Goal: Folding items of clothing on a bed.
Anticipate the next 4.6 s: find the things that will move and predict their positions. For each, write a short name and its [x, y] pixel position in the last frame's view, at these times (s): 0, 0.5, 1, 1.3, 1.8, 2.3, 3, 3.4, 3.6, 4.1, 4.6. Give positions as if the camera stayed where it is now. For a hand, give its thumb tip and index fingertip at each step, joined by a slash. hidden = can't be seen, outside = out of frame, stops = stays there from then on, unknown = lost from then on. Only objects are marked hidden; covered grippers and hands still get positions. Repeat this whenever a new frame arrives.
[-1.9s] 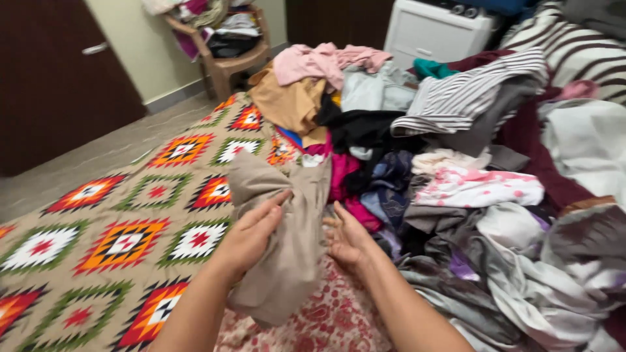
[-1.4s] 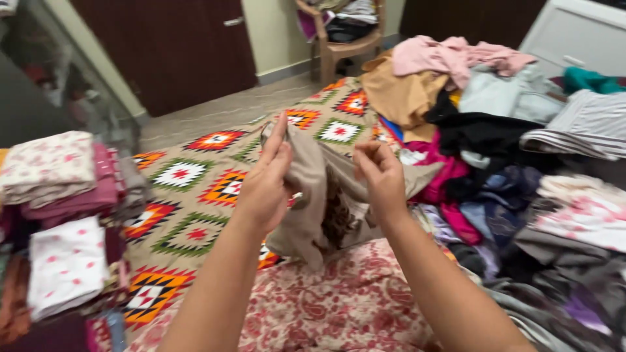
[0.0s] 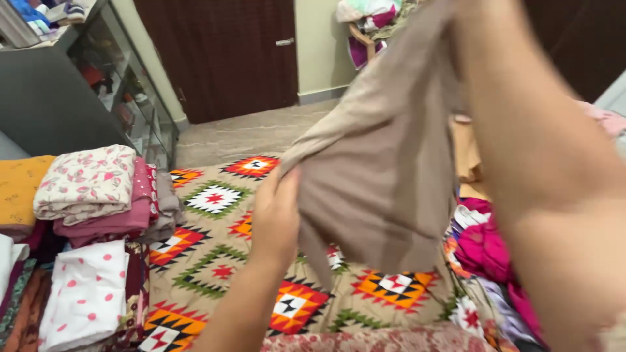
beige t-shirt: [381, 171] [298, 243] [292, 228] [279, 238] [287, 240] [322, 147] [299, 248] [300, 247] [295, 239] [299, 224] [286, 232]
left hand: [291, 173]/[302, 163] [220, 278]/[228, 281] [197, 258]/[207, 252] [176, 274]/[180, 275] [194, 285]/[200, 276] [175, 154]/[183, 154] [170, 320]/[166, 312] [166, 311]/[156, 291] [170, 280]/[179, 281] [198, 268]/[181, 266] [214, 289]/[187, 276]

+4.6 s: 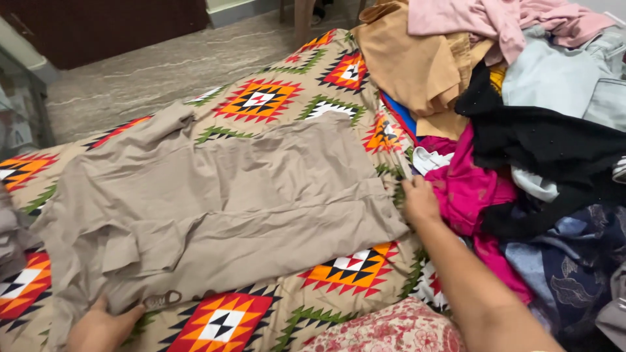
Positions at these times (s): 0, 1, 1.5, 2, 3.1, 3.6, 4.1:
beige t-shirt: [225, 210] [217, 211] [234, 203] [247, 200] [237, 206] [218, 210] [220, 211]
left hand: [140, 309]/[98, 301] [147, 319]/[110, 300] [154, 314]/[119, 291] [121, 302]/[102, 293] [60, 292]/[51, 296] [33, 306]/[38, 298] [75, 311]/[58, 301]
right hand: [411, 197]/[404, 184] [418, 249]/[416, 224] [461, 253]/[451, 228] [480, 280]/[478, 261] [376, 209]/[368, 181] [381, 200]/[383, 191] [374, 198]/[368, 185]

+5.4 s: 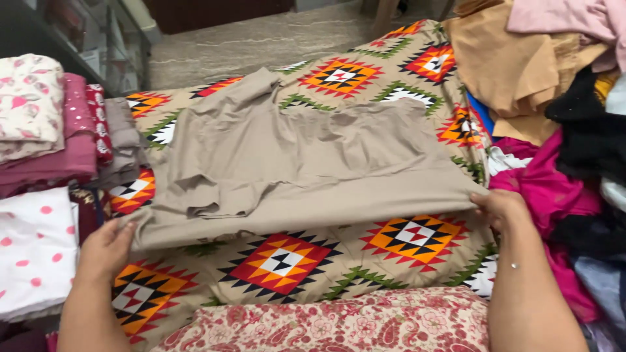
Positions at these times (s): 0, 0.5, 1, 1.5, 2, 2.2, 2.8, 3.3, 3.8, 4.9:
beige t-shirt: [298, 171] [306, 199] [311, 195] [319, 183] [318, 181] [316, 175] [317, 182] [324, 172] [324, 178] [308, 178]
left hand: [129, 227]/[124, 224] [160, 251]/[139, 240] [196, 207]/[171, 201] [226, 124]/[186, 106] [203, 120]/[199, 116] [246, 126]/[228, 110] [290, 152]/[270, 126] [223, 208]/[208, 204] [248, 205]/[230, 208] [260, 205]/[258, 192]
right hand: [471, 197]/[476, 202] [455, 185]/[464, 175] [423, 163]/[435, 165] [421, 112]/[417, 98] [438, 103]/[443, 97] [413, 114]/[429, 91] [408, 125]/[425, 107] [389, 180]/[390, 174] [270, 214]/[282, 220] [293, 170]/[296, 166]

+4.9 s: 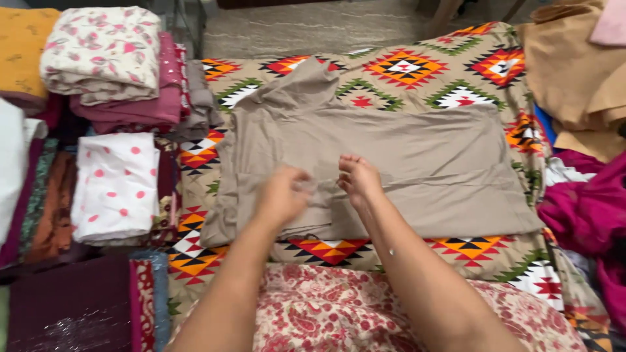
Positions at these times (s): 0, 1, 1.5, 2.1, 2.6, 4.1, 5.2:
beige t-shirt: [372, 171] [372, 171] [372, 171] [370, 161] [376, 159] [356, 202] [382, 192]
left hand: [308, 193]/[306, 179] [373, 244]/[371, 240] [326, 222]/[320, 218] [284, 86]/[265, 74] [285, 84]/[284, 86] [263, 218]/[261, 219] [291, 186]/[297, 182]
right hand: [341, 161]/[344, 157] [462, 162]/[466, 156] [462, 198]/[480, 178] [469, 112]/[471, 96] [482, 119]/[479, 116] [490, 151]/[498, 148] [323, 186]/[308, 160]

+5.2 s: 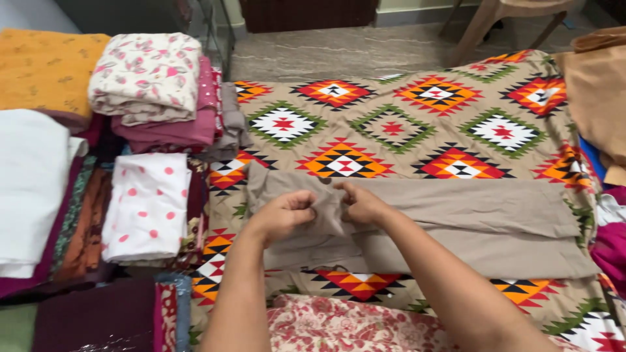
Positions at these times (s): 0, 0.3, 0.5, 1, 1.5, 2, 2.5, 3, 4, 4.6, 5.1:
beige t-shirt: [411, 223] [411, 222] [408, 220] [405, 221] [408, 234] [405, 229] [350, 221] [350, 224] [354, 224] [368, 220] [368, 220]
left hand: [315, 212]/[322, 208] [287, 189]/[290, 186] [284, 202]/[266, 196] [253, 213]/[240, 210] [249, 191]/[253, 184] [258, 180]/[243, 168] [326, 224]/[317, 191] [309, 229]/[300, 194] [311, 234]/[303, 208] [357, 236]/[364, 228] [353, 238]/[361, 229]
right hand: [347, 212]/[332, 184] [343, 196]/[344, 188] [348, 198]/[354, 187] [403, 199]/[407, 189] [416, 224]/[427, 198] [455, 204]/[459, 189] [530, 221]/[552, 224] [523, 223]/[549, 223] [551, 246]/[572, 254] [394, 215]/[400, 192] [494, 188]/[513, 171]

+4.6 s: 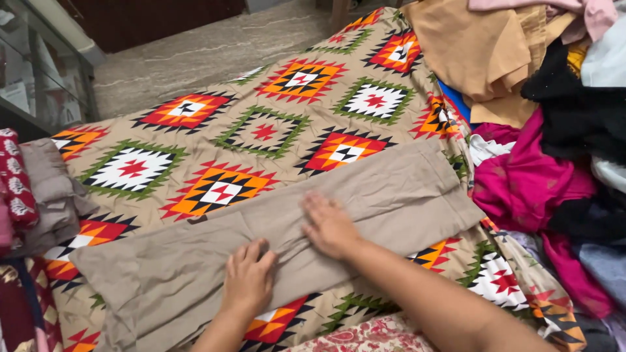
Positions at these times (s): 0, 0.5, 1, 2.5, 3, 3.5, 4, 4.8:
beige t-shirt: [284, 244] [284, 244] [272, 235] [253, 240] [244, 233] [241, 236] [317, 203] [309, 208]
left hand: [268, 270]/[273, 257] [265, 273]/[271, 259] [267, 269]/[270, 256] [112, 249]/[166, 236] [163, 249]/[147, 231] [165, 263]/[124, 239] [250, 221]/[241, 222] [241, 253]/[233, 242]
right hand: [304, 228]/[304, 200] [396, 161]/[408, 137] [469, 182]/[471, 185] [178, 290]/[171, 236] [317, 212]/[322, 213] [298, 234]/[288, 196] [405, 192]/[412, 161] [348, 212]/[364, 177]

